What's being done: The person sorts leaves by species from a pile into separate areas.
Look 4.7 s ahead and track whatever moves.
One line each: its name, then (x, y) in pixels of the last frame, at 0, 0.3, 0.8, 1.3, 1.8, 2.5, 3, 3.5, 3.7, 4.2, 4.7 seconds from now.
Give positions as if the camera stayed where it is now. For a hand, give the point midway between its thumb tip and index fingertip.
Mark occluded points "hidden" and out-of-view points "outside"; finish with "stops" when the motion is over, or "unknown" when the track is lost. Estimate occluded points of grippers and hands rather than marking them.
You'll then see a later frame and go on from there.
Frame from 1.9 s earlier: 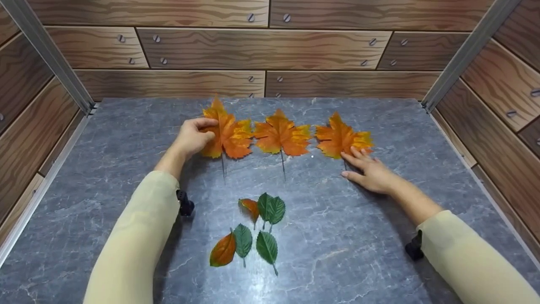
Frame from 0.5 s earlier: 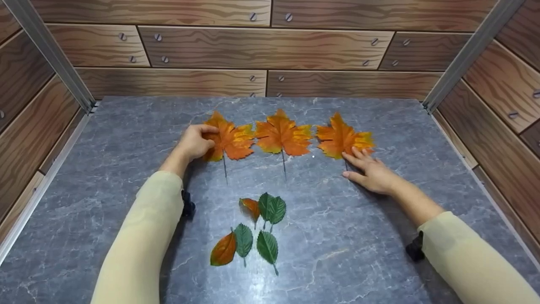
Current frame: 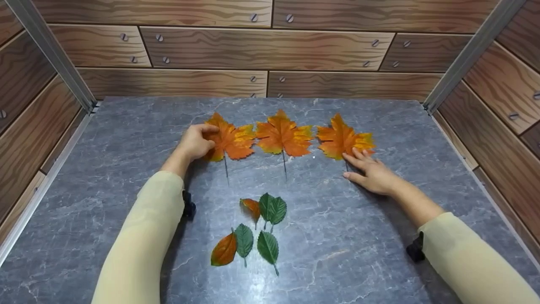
left hand: (225, 142) (224, 141) (223, 139) (222, 138) (220, 135) (214, 125) (206, 146) (182, 185) (173, 197) (157, 221) (171, 229)

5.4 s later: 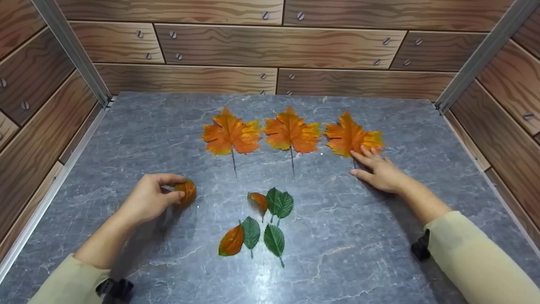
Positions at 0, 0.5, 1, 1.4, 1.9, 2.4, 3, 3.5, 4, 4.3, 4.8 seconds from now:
small orange oval leaf: (186, 192) (187, 181) stops
left hand: (196, 190) (197, 181) (199, 179) (199, 177) (199, 176) (198, 176) (196, 166) (221, 174) (251, 195) (258, 200) (266, 203)

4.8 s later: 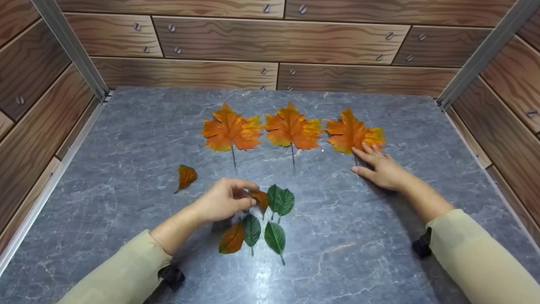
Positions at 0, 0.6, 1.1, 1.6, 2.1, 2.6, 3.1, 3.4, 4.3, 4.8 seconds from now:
small orange oval leaf: (260, 198) (253, 198) (231, 177) (212, 166) (208, 169) (208, 171) stops
left hand: (266, 200) (262, 196) (241, 180) (221, 169) (216, 170) stops

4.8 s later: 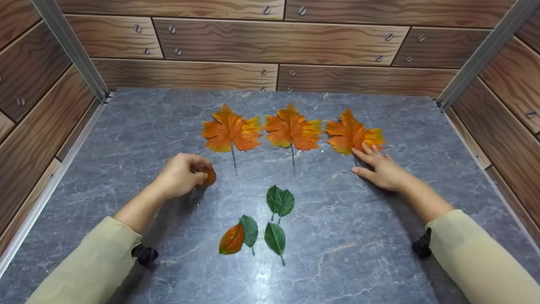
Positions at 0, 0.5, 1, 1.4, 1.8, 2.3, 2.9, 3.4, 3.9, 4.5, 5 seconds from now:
left hand: (219, 174) (219, 174) (215, 173) (211, 170) (220, 172) (241, 201) (251, 220) (254, 224) (252, 224) (252, 226) (249, 221)

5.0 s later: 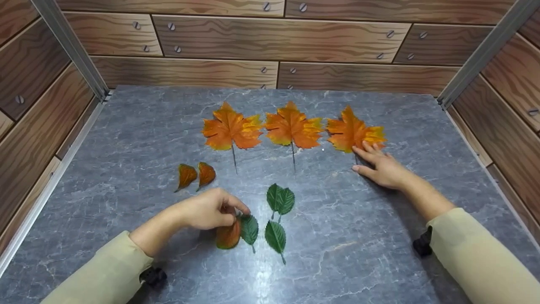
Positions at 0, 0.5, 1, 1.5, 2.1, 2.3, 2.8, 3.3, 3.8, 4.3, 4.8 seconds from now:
small orange oval leaf with green edge: (229, 235) (224, 220) (231, 206) (238, 188) (233, 184) (231, 182) (228, 172) (224, 170) (225, 172) stops
left hand: (250, 219) (247, 206) (242, 197) (242, 194) (235, 185) (235, 183) (234, 180) (234, 180) (234, 184) (234, 188) (236, 190)

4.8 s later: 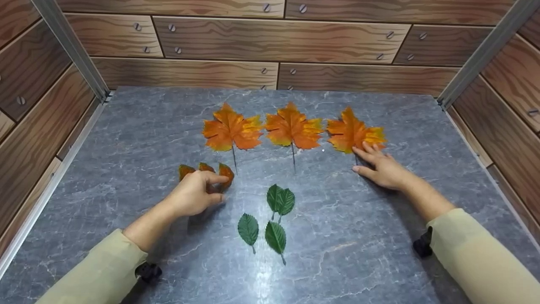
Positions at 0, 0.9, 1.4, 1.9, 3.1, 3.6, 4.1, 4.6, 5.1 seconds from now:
green serrated leaf: (248, 229) (248, 229) (248, 229) (248, 229) (247, 229) (246, 225) (246, 202) (253, 177) (266, 174)
left hand: (236, 191) (238, 187) (255, 214) (258, 222) (256, 227) (255, 225) (256, 207) (265, 175) (279, 167)

